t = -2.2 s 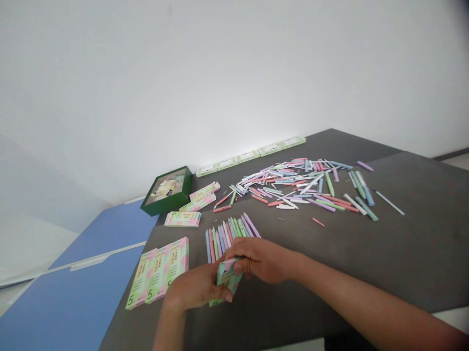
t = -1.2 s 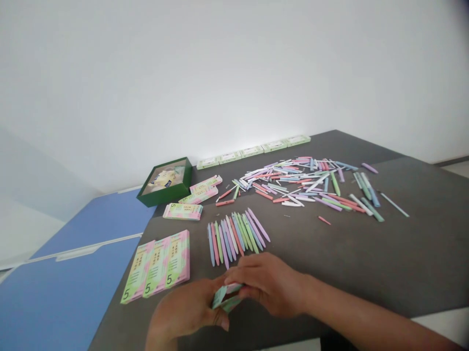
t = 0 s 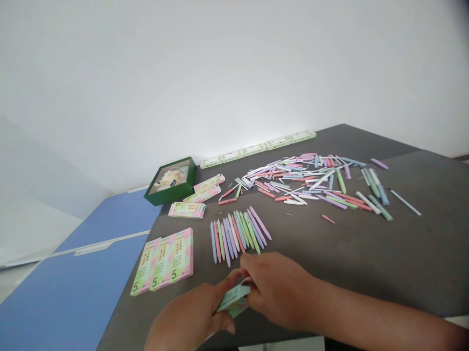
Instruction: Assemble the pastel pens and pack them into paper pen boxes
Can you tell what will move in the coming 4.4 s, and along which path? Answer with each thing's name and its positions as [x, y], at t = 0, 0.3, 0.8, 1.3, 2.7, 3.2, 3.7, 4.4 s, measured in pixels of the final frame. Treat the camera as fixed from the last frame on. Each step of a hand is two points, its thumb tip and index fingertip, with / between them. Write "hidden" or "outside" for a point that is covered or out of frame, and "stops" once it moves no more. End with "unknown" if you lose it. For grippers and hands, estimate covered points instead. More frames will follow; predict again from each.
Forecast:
pink and green paper pen box: [235, 300] [241, 305] [238, 306] [233, 279] hidden [210, 280] stops
bunch of green pens: [246, 229] [246, 229] [246, 229] [246, 229] [246, 229] [234, 222] [229, 222] [233, 239]
left hand: [227, 326]/[239, 275] [232, 335]/[243, 288] [224, 336]/[243, 294] [229, 304]/[235, 276] unknown
right hand: [250, 290]/[248, 281] [252, 297]/[248, 288] [261, 287]/[253, 288] [245, 263]/[237, 267] [244, 225]/[245, 220] [238, 227]/[243, 221] [238, 227]/[242, 223] [245, 219]/[244, 210]

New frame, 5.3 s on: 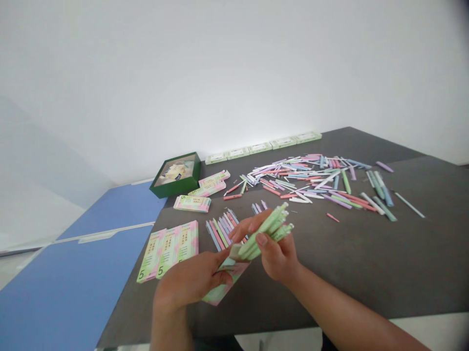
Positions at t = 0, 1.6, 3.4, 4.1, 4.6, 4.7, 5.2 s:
pink and green paper pen box: [227, 276] [240, 255] [244, 252] [248, 250] [251, 247] [250, 246] [251, 254]
bunch of green pens: [265, 233] [233, 239] [239, 245] hidden hidden hidden hidden
left hand: [228, 277]/[235, 263] [239, 267]/[237, 259] [240, 260]/[242, 256] [240, 255]/[243, 246] [239, 265]/[235, 230] [238, 288]/[230, 233] [236, 304]/[234, 251]
right hand: [259, 236]/[253, 233] [227, 254]/[227, 247] [248, 247]/[234, 234] [255, 237]/[244, 223] [254, 232]/[249, 219] [253, 231]/[250, 218] [259, 238]/[246, 236]

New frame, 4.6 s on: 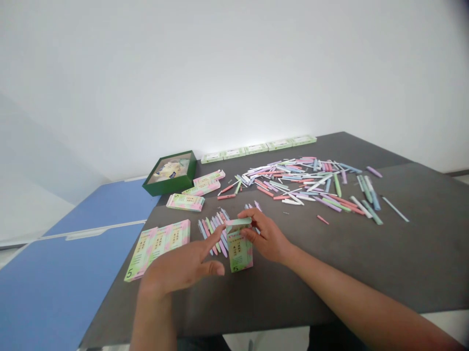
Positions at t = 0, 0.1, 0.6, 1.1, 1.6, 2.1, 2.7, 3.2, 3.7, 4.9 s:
pink and green paper pen box: [240, 248] [239, 246] [239, 255] [236, 258] [237, 262] [237, 264] [237, 265] [239, 266] [237, 261] [239, 252]
left hand: [226, 265]/[225, 230] [224, 288]/[220, 233] [222, 303]/[223, 251] [207, 307]/[208, 248] [223, 301]/[224, 252] [224, 302]/[226, 256] [218, 295]/[229, 258] [220, 293]/[230, 257] [231, 289]/[228, 238] [189, 320]/[198, 267]
right hand: [243, 232]/[240, 219] [243, 232]/[240, 218] [247, 239]/[235, 236] [244, 243]/[237, 240] [243, 249]/[233, 250] [241, 252]/[234, 249] [243, 254]/[236, 253] [242, 252]/[238, 254] [242, 260]/[237, 259] [234, 221]/[233, 212]

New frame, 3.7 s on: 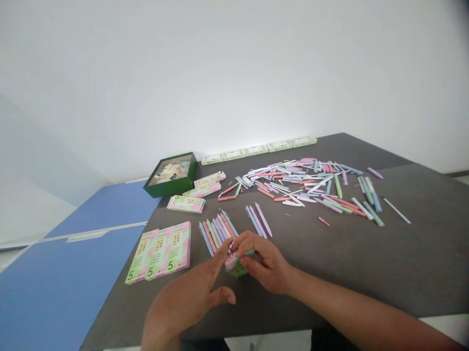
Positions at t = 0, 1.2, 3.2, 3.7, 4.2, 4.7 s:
pink and green paper pen box: [238, 264] [239, 255] [197, 240] stops
pink and green paper pen box: [179, 247] [179, 247] [179, 247] [177, 253] [185, 254] [248, 269]
left hand: [233, 293]/[229, 241] [190, 324]/[200, 270] unknown
right hand: [243, 263]/[239, 262] [235, 224]/[234, 214] [174, 245]/[179, 226] [170, 248]/[172, 223] [194, 226]/[194, 222] [251, 284]/[245, 269]

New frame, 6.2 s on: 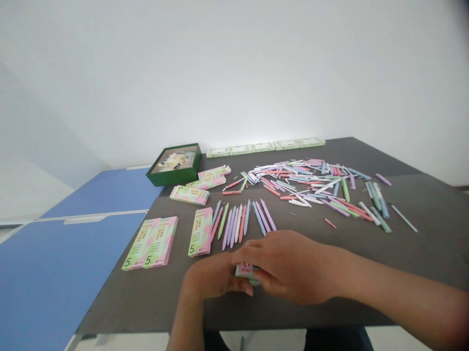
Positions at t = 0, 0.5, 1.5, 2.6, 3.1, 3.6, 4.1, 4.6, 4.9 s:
pink and green paper pen box: [248, 272] [242, 255] [238, 243] [240, 244] [240, 249] [244, 256] [243, 262] stops
left hand: [252, 296]/[259, 269] [245, 268]/[250, 255] [240, 255]/[245, 238] [244, 257]/[249, 242] [242, 255]/[247, 249] [243, 262]/[245, 255] [245, 263]/[246, 253] [247, 265]/[245, 259] [243, 267]/[243, 261]
right hand: [255, 276]/[239, 267] [251, 259]/[242, 244] [249, 233]/[244, 230] [252, 236]/[247, 231] [254, 240]/[242, 230] [255, 232]/[239, 229] [256, 240]/[251, 233] [257, 235]/[247, 230] [258, 225]/[246, 221]

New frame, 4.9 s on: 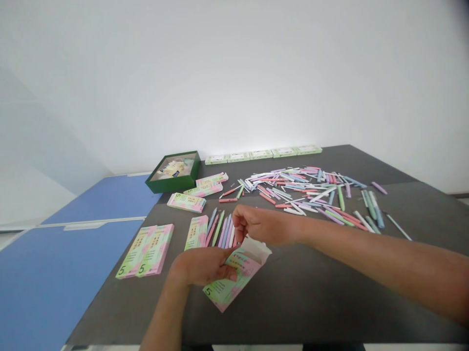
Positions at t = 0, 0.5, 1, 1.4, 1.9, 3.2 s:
pink and green paper pen box: [235, 276] [235, 265] [230, 265] [221, 265] [220, 260] [219, 258]
bunch of purple pens: [256, 212] [256, 212] [256, 212] [256, 212] [264, 224] hidden
left hand: [235, 278]/[236, 271] [233, 272]/[239, 259] [239, 281]/[237, 267] [226, 291]/[235, 259] [222, 279]/[226, 255] [220, 275]/[226, 256]
right hand: [250, 236]/[237, 231] [249, 266]/[248, 254] [244, 261]/[235, 248] [257, 247]/[251, 224] [261, 227]/[265, 218] [228, 223]/[231, 220]

